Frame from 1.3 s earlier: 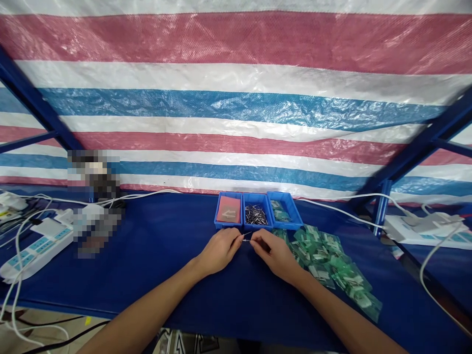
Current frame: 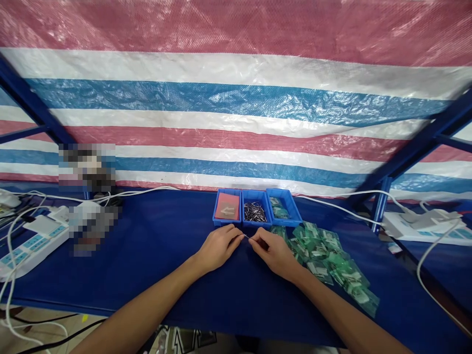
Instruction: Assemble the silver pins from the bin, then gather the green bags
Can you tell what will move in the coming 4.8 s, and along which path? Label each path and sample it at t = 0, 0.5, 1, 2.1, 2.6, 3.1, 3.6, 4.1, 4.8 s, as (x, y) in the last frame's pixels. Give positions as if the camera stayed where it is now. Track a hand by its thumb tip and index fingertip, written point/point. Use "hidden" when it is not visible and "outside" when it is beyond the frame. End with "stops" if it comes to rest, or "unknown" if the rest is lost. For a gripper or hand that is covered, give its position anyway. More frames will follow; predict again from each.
short silver pin sleeve: (249, 238) (249, 238) (250, 237) (251, 237) (251, 237) (252, 228) (260, 224) (258, 226) hidden
right hand: (251, 239)/(257, 248) (250, 241)/(257, 250) (252, 242)/(259, 248) (252, 240)/(259, 249) (253, 239)/(260, 248) (257, 232)/(261, 240) (265, 222)/(262, 228) (260, 226)/(264, 229) (265, 220)/(261, 229)

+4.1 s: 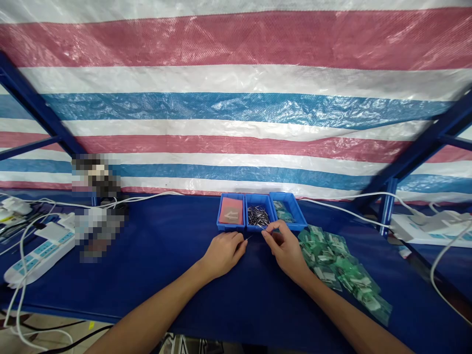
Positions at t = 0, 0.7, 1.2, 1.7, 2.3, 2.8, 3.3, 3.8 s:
thin silver pin: (249, 237) (248, 240) hidden hidden (244, 239) (248, 244) (249, 248) (249, 249)
left hand: (246, 242)/(240, 249) (246, 242)/(240, 249) (245, 241)/(240, 248) (244, 241)/(243, 243) (242, 240)/(244, 239) (246, 245)/(246, 246) (247, 249)/(248, 250) (247, 250)/(248, 250)
right hand: (264, 231)/(268, 234) (269, 224)/(266, 233) (271, 223)/(267, 232) (271, 223)/(266, 233) (269, 224)/(266, 230) (266, 226)/(269, 237) (273, 224)/(275, 236) (268, 227)/(269, 235)

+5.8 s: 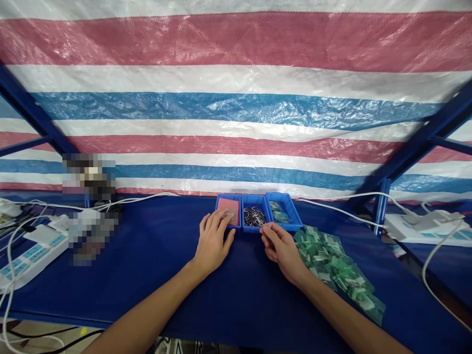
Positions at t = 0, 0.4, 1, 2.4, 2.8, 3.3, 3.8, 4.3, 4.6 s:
pile of green bags: (335, 266) (335, 266) (306, 254) (255, 268) (255, 272) (258, 266) (260, 266) (261, 264) (257, 262)
small green bag: hidden hidden hidden hidden hidden (261, 243) (264, 241) (272, 239) (277, 238)
left hand: (232, 229)/(235, 217) (235, 232)/(236, 216) (249, 255)/(258, 241) (265, 286)/(258, 255) (268, 289)/(253, 245) (267, 289)/(250, 237) (267, 289)/(254, 240) (269, 289)/(255, 240) (276, 294)/(267, 250)
right hand: (264, 225)/(262, 233) (270, 227)/(265, 222) (300, 276)/(297, 245) (263, 270)/(254, 259) (260, 248)/(252, 252) (268, 237)/(263, 250) (274, 236)/(266, 247) (287, 234)/(275, 242) (293, 233)/(281, 242)

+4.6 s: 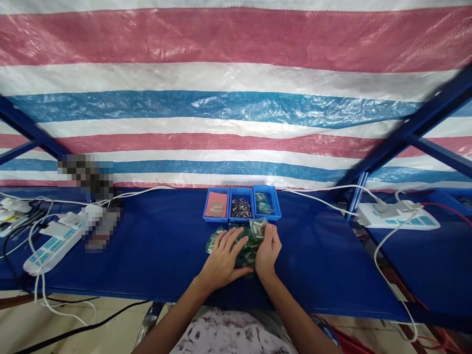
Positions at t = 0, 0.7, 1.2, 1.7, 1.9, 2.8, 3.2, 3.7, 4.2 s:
small green bag: (257, 229) (265, 214) (264, 204) hidden hidden hidden hidden hidden hidden
left hand: (254, 271)/(249, 238) (257, 275)/(262, 252) (241, 234)/(245, 221) (240, 230)/(240, 232) (238, 225)/(235, 236) (242, 233)/(243, 228) (238, 226)/(236, 235) (239, 227)/(239, 232) (240, 232)/(244, 223)
right hand: (270, 225)/(261, 231) (267, 219)/(264, 220) (257, 229)/(253, 226) (252, 232)/(248, 231) (253, 230)/(247, 223) (251, 229)/(246, 224) (253, 230)/(246, 223) (254, 228)/(248, 224) (257, 227)/(252, 218)

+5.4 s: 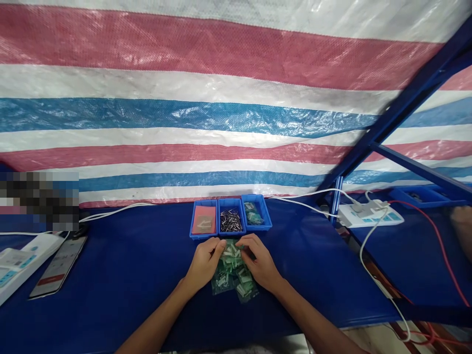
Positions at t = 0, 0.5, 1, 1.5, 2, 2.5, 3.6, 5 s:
small green bag: (231, 250) (234, 245) (232, 244) (234, 248) (245, 235) (254, 215) hidden hidden
left hand: (225, 241)/(218, 257) (229, 247)/(231, 234) (227, 245)/(225, 235) (225, 247)/(233, 239) (230, 251)/(231, 247) (240, 267)/(237, 244) (231, 252)/(232, 254) (233, 253)/(230, 254)
right hand: (244, 249)/(236, 247) (243, 246)/(241, 253) (244, 246)/(242, 240) (244, 246)/(240, 245) (257, 234)/(253, 234) (250, 238)/(248, 237) (240, 250)/(239, 249) (249, 246)/(240, 246)

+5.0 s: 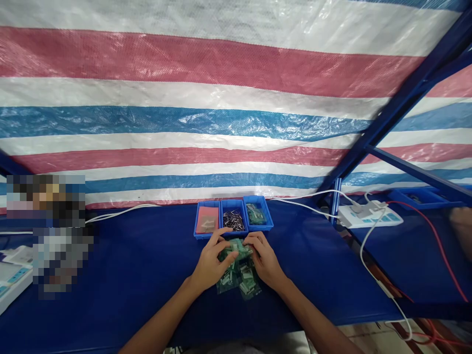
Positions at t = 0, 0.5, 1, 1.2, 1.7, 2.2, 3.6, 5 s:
small green bag: (239, 249) (240, 247) (237, 244) (238, 249) (240, 246) (241, 245) (237, 245) (253, 232)
left hand: (236, 251)/(233, 253) (232, 251)/(240, 244) (233, 250)/(237, 236) (231, 249)/(237, 242) (235, 251)/(234, 249) (240, 260)/(240, 253) (232, 251)/(235, 240) (232, 247)/(229, 256)
right hand: (252, 245)/(242, 245) (249, 245)/(240, 237) (250, 246)/(239, 237) (248, 247)/(238, 242) (249, 245)/(248, 237) (251, 241)/(246, 241) (244, 249)/(238, 235) (256, 236)/(256, 246)

